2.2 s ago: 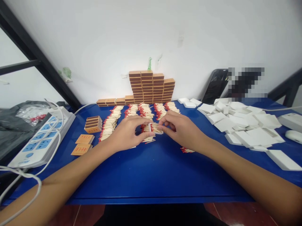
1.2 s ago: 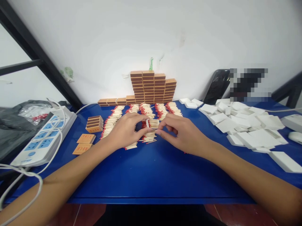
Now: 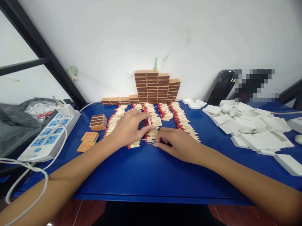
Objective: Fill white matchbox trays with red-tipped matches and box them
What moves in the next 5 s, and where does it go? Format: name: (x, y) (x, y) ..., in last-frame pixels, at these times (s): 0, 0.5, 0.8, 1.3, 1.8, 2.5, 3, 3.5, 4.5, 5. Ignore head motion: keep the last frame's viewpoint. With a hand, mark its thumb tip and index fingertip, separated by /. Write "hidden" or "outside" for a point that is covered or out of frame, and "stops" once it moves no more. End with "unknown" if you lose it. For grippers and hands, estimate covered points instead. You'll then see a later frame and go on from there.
small bunch of red-tipped matches: (151, 144) (155, 139) (159, 128) hidden hidden hidden hidden hidden hidden hidden
small bunch of red-tipped matches: hidden hidden hidden (150, 139) (149, 144) (156, 128) (157, 125) hidden hidden hidden
small bunch of red-tipped matches: hidden hidden hidden hidden hidden (155, 141) (155, 141) (153, 142) (159, 128) hidden
left hand: (153, 126)/(152, 117) (153, 129)/(152, 119) (157, 132)/(156, 122) (152, 127)/(150, 118) (152, 127)/(151, 118) (154, 128)/(151, 119) (156, 129)/(153, 119) (152, 127)/(150, 117) (157, 132)/(155, 121) (153, 127)/(150, 118)
right hand: (157, 143)/(159, 145) (158, 138)/(160, 140) (163, 128)/(165, 129) (159, 138)/(158, 140) (153, 143)/(150, 142) (161, 130)/(162, 131) (163, 126)/(162, 128) (158, 141)/(159, 143) (163, 127)/(164, 129) (157, 140)/(158, 142)

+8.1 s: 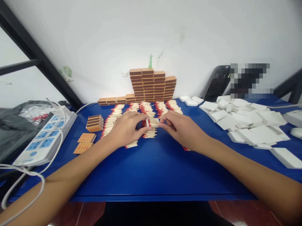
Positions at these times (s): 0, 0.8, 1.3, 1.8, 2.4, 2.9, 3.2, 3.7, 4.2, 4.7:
red-tipped match: hidden hidden hidden hidden hidden (159, 141) (158, 142) (149, 143) (154, 129) (155, 124)
right hand: (161, 125)/(162, 127) (155, 139)/(154, 140) (155, 139)/(154, 140) (154, 141)/(153, 142) (157, 134)/(158, 136) (161, 135)/(158, 137) (161, 139)/(161, 141) (153, 142)/(153, 143) (158, 129)/(158, 132) (160, 124)/(163, 125)

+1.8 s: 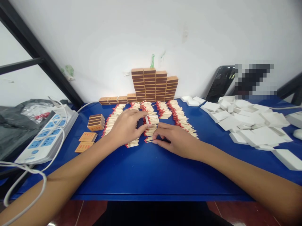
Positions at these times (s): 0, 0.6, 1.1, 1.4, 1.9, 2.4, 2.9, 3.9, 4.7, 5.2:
white matchbox tray: (152, 119) (152, 120) (153, 121) (153, 121) (153, 121) (153, 123) (155, 123) (157, 126) (158, 126) (154, 122)
small bunch of red-tipped matches: (149, 141) (153, 134) hidden hidden hidden hidden hidden hidden hidden hidden
red-tipped match: hidden hidden (160, 141) (159, 142) (150, 143) (155, 129) (157, 124) hidden hidden hidden
left hand: (151, 125)/(148, 116) (151, 126)/(148, 117) (151, 126)/(148, 117) (151, 127)/(149, 117) (151, 126)/(149, 117) (152, 128)/(150, 119) (154, 129)/(152, 119) (156, 132)/(155, 121) (157, 132)/(155, 121) (151, 127)/(150, 118)
right hand: (155, 140)/(155, 142) (158, 134)/(160, 136) (162, 135)/(159, 137) (162, 139)/(162, 141) (154, 141)/(155, 142) (159, 129)/(160, 131) (161, 124)/(164, 125) (164, 123)/(166, 125) (164, 124)/(165, 125) (158, 139)/(159, 140)

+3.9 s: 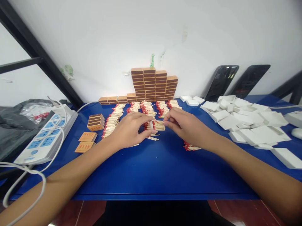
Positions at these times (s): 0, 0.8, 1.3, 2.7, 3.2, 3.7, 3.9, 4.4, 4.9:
white matchbox tray: (157, 125) (158, 125) (154, 121) (157, 125) (159, 127) (154, 120) (153, 120) (153, 120) (156, 121)
red-tipped match: hidden hidden hidden (156, 142) (156, 142) (155, 142) (155, 143) (155, 138) (158, 122)
left hand: (156, 131)/(155, 120) (157, 131)/(155, 120) (152, 127)/(150, 117) (157, 131)/(155, 121) (158, 134)/(157, 123) (153, 126)/(150, 117) (153, 126)/(150, 117) (152, 125)/(150, 116) (155, 129)/(152, 118)
right hand: (165, 123)/(166, 124) (164, 123)/(165, 124) (158, 138)/(159, 139) (164, 125)/(165, 125) (163, 126)/(165, 127) (160, 140)/(163, 140) (159, 141)/(164, 144) (160, 136)/(162, 139) (164, 123)/(165, 124)

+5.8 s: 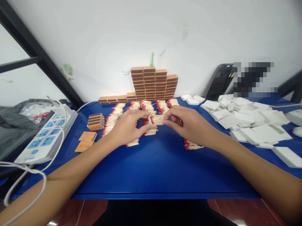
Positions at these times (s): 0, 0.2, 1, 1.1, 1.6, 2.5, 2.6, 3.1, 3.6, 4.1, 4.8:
white matchbox tray: (156, 120) (157, 121) (159, 124) (160, 125) (160, 126) (157, 119) (158, 119) (160, 118) (160, 117) (157, 119) (155, 125)
orange matchbox sleeve: (95, 115) (95, 115) (95, 115) (95, 115) (95, 115) (95, 115) (95, 115) (94, 116) (104, 108) (140, 121) (141, 125)
left hand: (156, 127)/(152, 117) (157, 128)/(154, 118) (158, 131)/(159, 120) (159, 133)/(159, 120) (159, 134)/(160, 122) (157, 126)/(155, 116) (157, 126)/(155, 116) (108, 113)/(90, 117) (118, 104)/(103, 112) (147, 109)/(127, 120) (148, 110)/(129, 123)
right hand: (165, 122)/(166, 123) (166, 122)/(167, 123) (165, 122)/(164, 123) (165, 122)/(164, 123) (164, 123)/(164, 122) (161, 126)/(161, 118) (161, 126)/(162, 118) (162, 124)/(166, 118) (163, 123)/(166, 116) (160, 127)/(165, 118) (159, 134)/(160, 123)

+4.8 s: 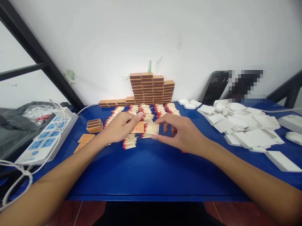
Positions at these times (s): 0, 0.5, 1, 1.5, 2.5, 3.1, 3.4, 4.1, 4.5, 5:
orange matchbox sleeve: (137, 128) (138, 132) (138, 130) (140, 130) (150, 121) (146, 116) (150, 121) (145, 120) (99, 94) (101, 100)
left hand: (145, 115)/(127, 126) (146, 117)/(128, 127) (145, 113)/(141, 129) (145, 112)/(144, 128) (154, 129)/(152, 119) (152, 125)/(149, 114) (154, 130)/(152, 117) (152, 124)/(146, 108) (108, 95)/(96, 95) (110, 101)/(97, 104)
right hand: (155, 137)/(156, 127) (154, 138)/(150, 128) (153, 139)/(154, 127) (153, 139)/(154, 126) (157, 126)/(154, 111) (152, 137)/(150, 109) (154, 129)/(151, 110) (152, 133)/(151, 116) (158, 124)/(155, 121) (159, 125)/(156, 127)

